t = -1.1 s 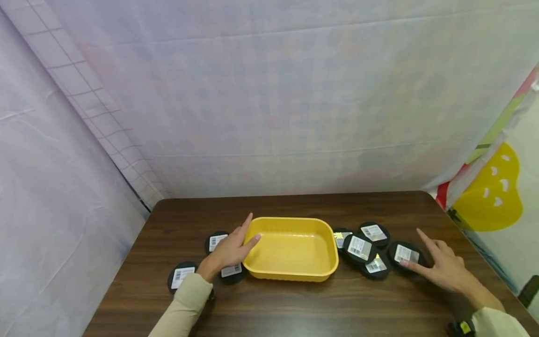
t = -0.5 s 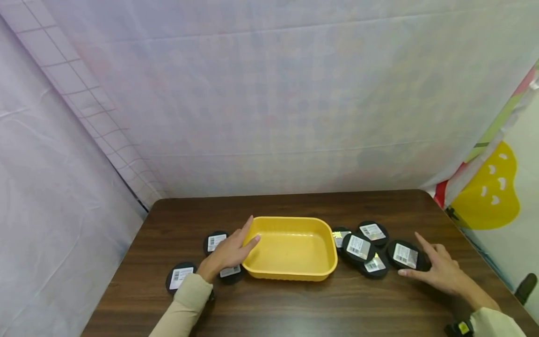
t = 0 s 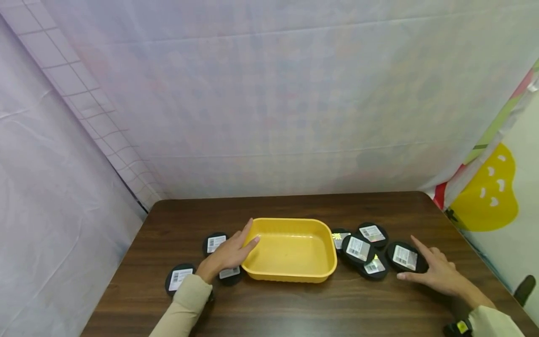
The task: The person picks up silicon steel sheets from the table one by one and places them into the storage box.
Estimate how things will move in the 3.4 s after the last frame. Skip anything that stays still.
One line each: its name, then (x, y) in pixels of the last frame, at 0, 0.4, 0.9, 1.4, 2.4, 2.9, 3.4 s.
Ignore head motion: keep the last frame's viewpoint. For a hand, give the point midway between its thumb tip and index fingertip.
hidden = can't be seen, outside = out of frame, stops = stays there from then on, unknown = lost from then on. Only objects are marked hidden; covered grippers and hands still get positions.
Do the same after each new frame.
right hand: (411, 250) (408, 252) (405, 249) (402, 248) (402, 252) (403, 250) (399, 243)

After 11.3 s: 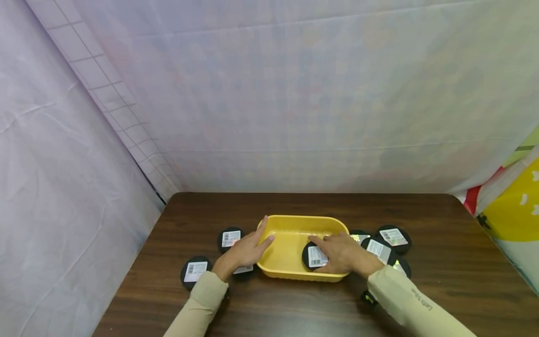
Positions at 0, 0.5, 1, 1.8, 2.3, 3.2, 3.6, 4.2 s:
right hand: (318, 253) (319, 254) (319, 255) (318, 242) (331, 234) (350, 226) (362, 226) (376, 235)

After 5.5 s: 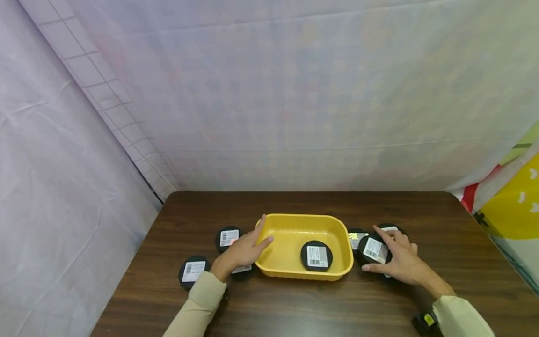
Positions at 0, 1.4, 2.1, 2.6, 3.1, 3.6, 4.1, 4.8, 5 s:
black round disc with white barcode label: (376, 249) (379, 247) (378, 243) (375, 241) (370, 239) (366, 238) (361, 235) (355, 235) (353, 234)
right hand: (373, 242) (376, 244) (375, 239) (371, 236) (368, 234) (363, 232) (359, 230) (353, 229) (351, 229)

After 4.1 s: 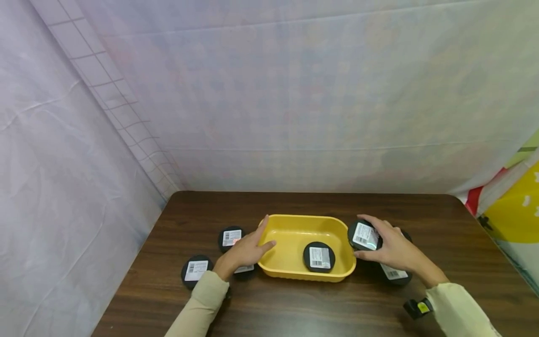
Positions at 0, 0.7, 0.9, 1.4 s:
black round disc with white barcode label: (365, 236) (358, 235) (356, 235) (351, 234)
right hand: (362, 232) (356, 230) (354, 230) (349, 230)

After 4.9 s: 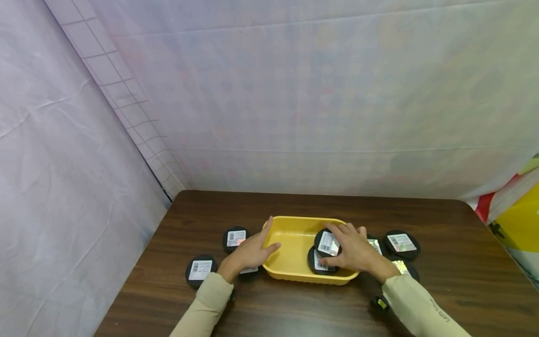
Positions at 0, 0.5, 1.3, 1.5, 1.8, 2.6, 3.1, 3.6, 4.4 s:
right hand: (327, 240) (327, 239) (327, 237) (328, 237) (332, 235) (348, 229) (368, 229) (383, 237) (400, 258)

